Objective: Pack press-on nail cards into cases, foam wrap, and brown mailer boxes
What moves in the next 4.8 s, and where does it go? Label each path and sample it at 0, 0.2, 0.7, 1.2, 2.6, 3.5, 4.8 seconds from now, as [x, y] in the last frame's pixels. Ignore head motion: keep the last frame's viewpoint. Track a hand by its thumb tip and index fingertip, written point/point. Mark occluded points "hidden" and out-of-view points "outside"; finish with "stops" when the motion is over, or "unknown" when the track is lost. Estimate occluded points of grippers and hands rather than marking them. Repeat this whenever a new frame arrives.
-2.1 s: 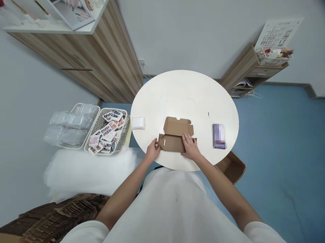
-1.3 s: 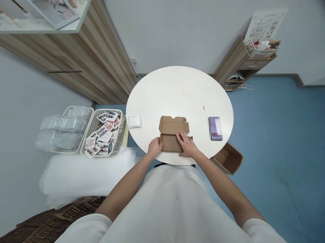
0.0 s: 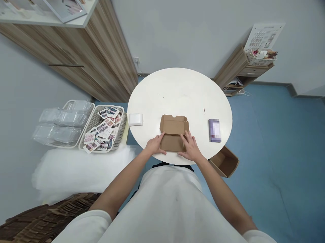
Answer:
brown cardboard mailer box: [173, 136] [174, 135] [175, 135] [176, 134] [189, 122] stops
white foam-wrapped case: [136, 119] [136, 119] [136, 119] [136, 119] [136, 119] [136, 119] [186, 129]
left hand: [166, 154]/[164, 133] [167, 153]/[165, 132] [169, 154]/[166, 132] [170, 155]/[167, 133] [180, 136]/[176, 130] [135, 128]/[129, 125] [188, 134]/[184, 124]
right hand: [179, 153]/[182, 135] [190, 146]/[198, 136] [189, 143]/[190, 139] [187, 144]/[188, 145] [195, 142]/[198, 133] [159, 136]/[160, 132] [195, 132]/[193, 127]

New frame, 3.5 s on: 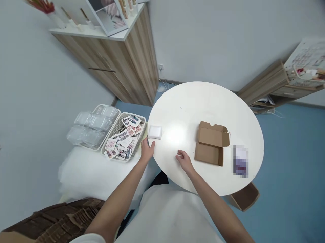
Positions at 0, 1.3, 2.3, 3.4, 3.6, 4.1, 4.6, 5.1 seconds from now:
brown cardboard mailer box: [211, 145] [211, 145] [211, 144] [209, 160] [209, 165] [207, 167] [197, 163] [198, 163]
white foam-wrapped case: [155, 132] [206, 151] [198, 153] [198, 153] [198, 153] hidden hidden hidden
left hand: [154, 141]/[148, 137] [210, 160]/[207, 146] unknown
right hand: [178, 155]/[178, 150] [218, 159]/[217, 152] [224, 160]/[219, 155] [239, 153]/[223, 150] [235, 161]/[222, 156] [233, 166]/[220, 159] [210, 172]/[212, 165] [202, 183]/[208, 169]

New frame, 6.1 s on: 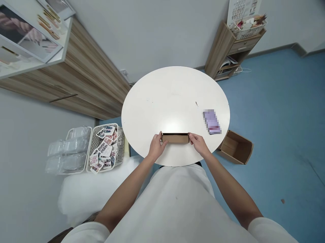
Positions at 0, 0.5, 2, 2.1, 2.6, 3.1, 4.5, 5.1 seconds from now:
brown cardboard mailer box: [175, 138] [176, 140] [174, 142] [175, 143] [182, 140] [182, 142] [232, 146] [232, 146]
left hand: [167, 141]/[163, 132] [162, 137]/[164, 135] [162, 141]/[164, 138] [162, 143]/[163, 138] [173, 152]/[171, 142] [177, 148]/[170, 137] [270, 161]/[263, 151] [190, 157]/[185, 151]
right hand: [190, 134]/[187, 140] [190, 136]/[187, 135] [187, 142]/[187, 138] [187, 143]/[187, 138] [190, 150]/[195, 140] [190, 143]/[196, 134] [276, 166]/[285, 166] [211, 150]/[207, 143]

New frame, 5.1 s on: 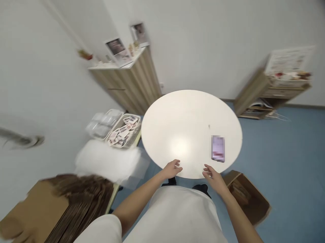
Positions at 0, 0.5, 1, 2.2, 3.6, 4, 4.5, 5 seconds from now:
pink press-on nail card: hidden hidden hidden [113, 139] [167, 145] [167, 147] [166, 150] [177, 153]
left hand: [181, 169]/[179, 163] [150, 172]/[149, 168] [129, 161]/[128, 158] [113, 142]/[110, 138] [165, 143]/[166, 145] [163, 149]/[163, 151] [163, 145]/[166, 143] [172, 162]/[177, 143]
right hand: [203, 172]/[203, 165] [168, 168]/[166, 161] [149, 153]/[147, 149] [114, 137]/[116, 135] [174, 151]/[175, 152] [167, 150]/[169, 150] [170, 149]/[171, 148] [180, 149]/[180, 147]

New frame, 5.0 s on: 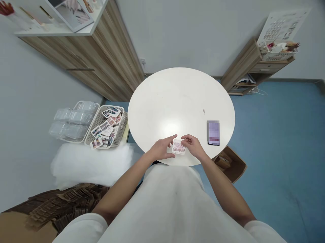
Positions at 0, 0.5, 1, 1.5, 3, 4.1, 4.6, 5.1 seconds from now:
pink press-on nail card: [179, 146] [171, 138] [149, 130] [139, 130] [137, 123] stops
left hand: [175, 157]/[177, 136] [169, 146]/[168, 133] [146, 136]/[144, 125] [137, 134]/[136, 127] [136, 134]/[136, 128] [137, 136]/[137, 130] [140, 154]/[140, 147] [126, 170]/[126, 162]
right hand: [182, 142]/[181, 139] [178, 141]/[179, 130] [153, 136]/[152, 124] [144, 135]/[142, 125] [138, 136]/[140, 129] [140, 138]/[141, 129] [153, 147]/[151, 137] [151, 154]/[144, 147]

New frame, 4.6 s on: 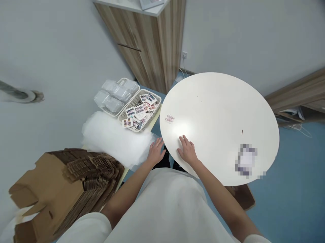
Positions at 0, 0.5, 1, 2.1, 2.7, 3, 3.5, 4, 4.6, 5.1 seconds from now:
clear plastic case: hidden hidden hidden [109, 103] [110, 104] [115, 112] [140, 153] [184, 173] [217, 156] [214, 152]
left hand: [164, 150]/[165, 143] [150, 159]/[150, 152] [129, 163]/[130, 152] [103, 107]/[109, 109] [103, 110]/[113, 110] [111, 115]/[110, 115] [136, 155]/[140, 149] [178, 169]/[182, 167] [203, 150]/[204, 150] [213, 148]/[210, 144]
right hand: [180, 148]/[180, 138] [175, 154]/[171, 145] [141, 151]/[138, 148] [118, 110]/[118, 103] [118, 106]/[122, 105] [121, 110]/[125, 107] [149, 147]/[155, 139] [186, 173]/[187, 157] [224, 155]/[220, 149] [226, 152]/[221, 144]

